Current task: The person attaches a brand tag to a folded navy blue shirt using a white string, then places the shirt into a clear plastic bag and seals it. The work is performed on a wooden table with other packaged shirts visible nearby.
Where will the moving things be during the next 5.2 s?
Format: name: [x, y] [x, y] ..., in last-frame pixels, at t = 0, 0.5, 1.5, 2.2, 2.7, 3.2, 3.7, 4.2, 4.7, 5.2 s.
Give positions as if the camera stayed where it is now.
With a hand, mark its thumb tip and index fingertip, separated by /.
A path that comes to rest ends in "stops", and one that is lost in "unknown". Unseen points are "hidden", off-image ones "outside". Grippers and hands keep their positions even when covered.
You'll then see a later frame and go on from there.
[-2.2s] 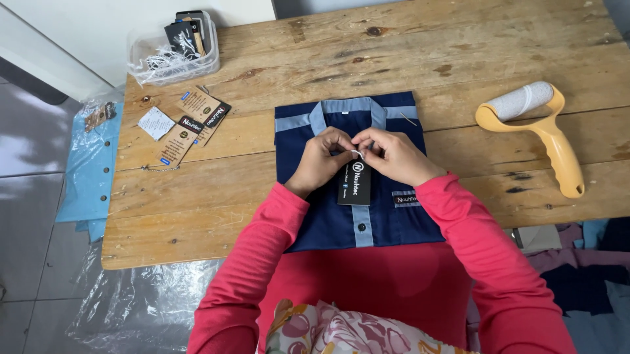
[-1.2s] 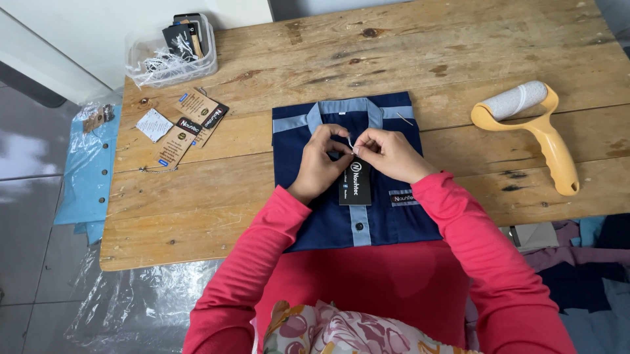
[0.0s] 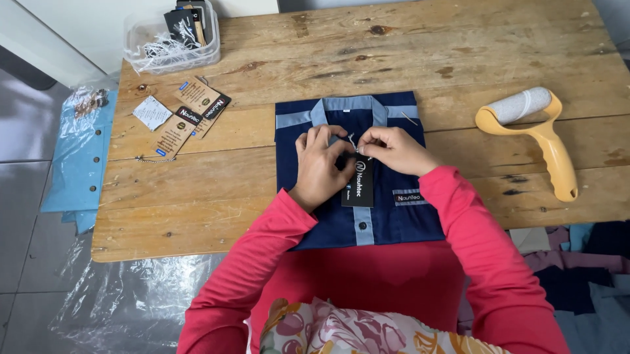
clear plastic bag: [133, 305] [133, 305] [133, 305] [133, 305] [133, 305] [133, 305] [133, 305] [133, 305] [133, 305] [152, 307]
left hand: [351, 159]/[349, 154] [354, 152]/[351, 152] [349, 160]/[346, 161] [378, 189]/[371, 146] [381, 172]/[367, 139] [342, 141]/[331, 110] [355, 203]/[334, 158] [240, 299]/[209, 285] [234, 321]/[228, 315] [220, 335]/[202, 338]
right hand: [362, 148]/[361, 151] [360, 147]/[359, 151] [366, 143]/[365, 145] [407, 123]/[412, 112] [293, 110]/[293, 104] [268, 117]/[257, 85] [369, 207]/[371, 162] [387, 198]/[385, 159] [209, 309]/[194, 285] [219, 264]/[218, 257]

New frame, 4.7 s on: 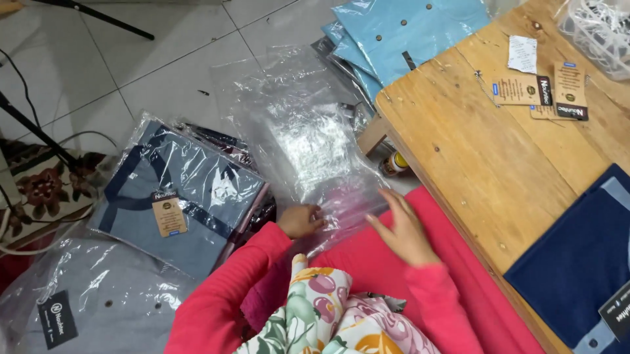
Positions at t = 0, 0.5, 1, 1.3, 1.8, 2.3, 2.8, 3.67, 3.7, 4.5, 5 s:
clear plastic bag: [310, 152] [307, 152] [322, 170] [322, 167] [307, 154] [311, 158] [322, 166] [312, 162] [313, 163] [410, 156] outside
left hand: [326, 224]/[320, 213] [305, 217]/[289, 201] [286, 180]/[282, 173] [276, 136]/[248, 115] [233, 125]/[219, 108] [247, 126]/[247, 126] [277, 186]/[284, 190] [265, 128]/[259, 127] [261, 125]/[257, 125] [340, 241]/[336, 245] [580, 272]/[617, 228]
right hand: [372, 218]/[381, 191] [363, 183]/[367, 177] [390, 202]/[392, 192] [404, 218]/[406, 208] [401, 212]/[403, 205] [395, 201]/[395, 191] [372, 201]/[371, 199] [349, 211]/[349, 200] [351, 209]/[350, 198] [518, 307]/[473, 217] outside

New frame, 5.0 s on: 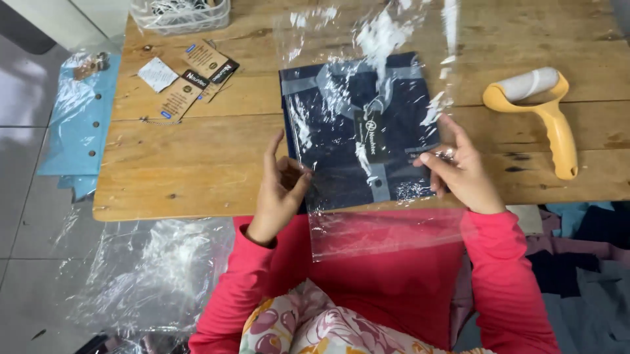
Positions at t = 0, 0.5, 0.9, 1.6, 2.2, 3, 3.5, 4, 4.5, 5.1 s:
clear plastic bag: [374, 128] [296, 158] [195, 208] [125, 317] [93, 323] [157, 291] [154, 303] [107, 302] [107, 302] hidden
clear plastic bag: hidden hidden hidden hidden hidden hidden outside [134, 303] [259, 274] [187, 298]
left hand: [307, 174]/[282, 133] [268, 206]/[267, 188] [146, 278]/[96, 291] [75, 348]/[33, 348] [176, 301]/[153, 281] [118, 327]/[80, 341] outside [121, 352]/[97, 341] [225, 307]/[214, 279] [165, 322]/[160, 309]
right hand: [425, 156]/[442, 112] [391, 158]/[390, 129] [335, 183]/[330, 178] [241, 256]/[227, 265] [234, 245]/[221, 239] [224, 260]/[222, 253] [226, 262]/[207, 239] [216, 237]/[205, 248] [226, 227]/[205, 245] [221, 219]/[184, 247]

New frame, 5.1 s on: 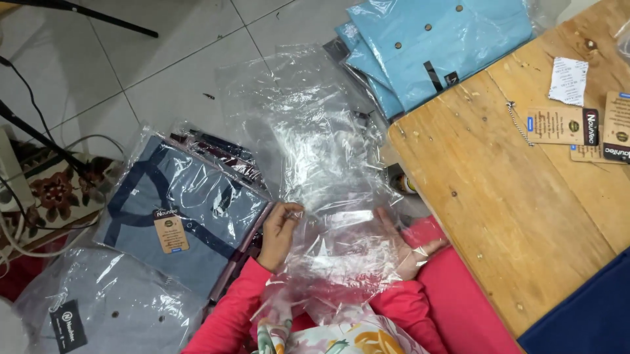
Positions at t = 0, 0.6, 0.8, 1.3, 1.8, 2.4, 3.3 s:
clear plastic bag: [340, 241] [321, 204] [324, 193] [322, 211] [349, 201] stops
clear plastic bag: hidden hidden hidden [253, 106] [362, 250] outside outside
left hand: [295, 217]/[302, 206] [266, 139]/[251, 127] [267, 141]/[246, 131] [219, 112]/[186, 91] [300, 223]/[305, 197] outside outside
right hand: [442, 242]/[382, 209] [362, 237]/[367, 222] [359, 238]/[361, 222] [356, 236]/[357, 221] [400, 284]/[451, 233] outside outside

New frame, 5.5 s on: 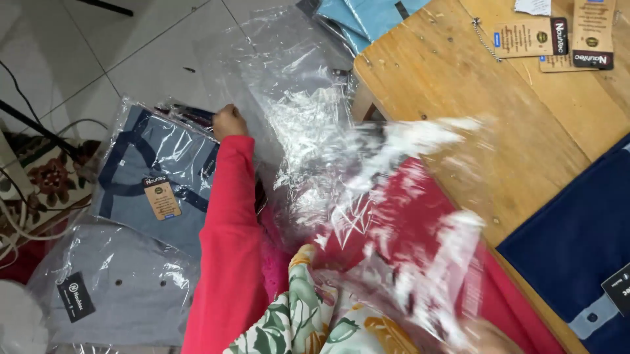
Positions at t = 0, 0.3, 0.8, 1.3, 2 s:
clear plastic bag: [413, 226] [317, 181] [353, 265] stops
clear plastic bag: [281, 108] [217, 85] [358, 171] outside outside
left hand: [232, 111]/[234, 108] [189, 95]/[190, 102] [283, 259]/[291, 280] outside outside
right hand: [427, 341]/[425, 322] [358, 217]/[344, 204] [407, 230]/[445, 158] outside outside

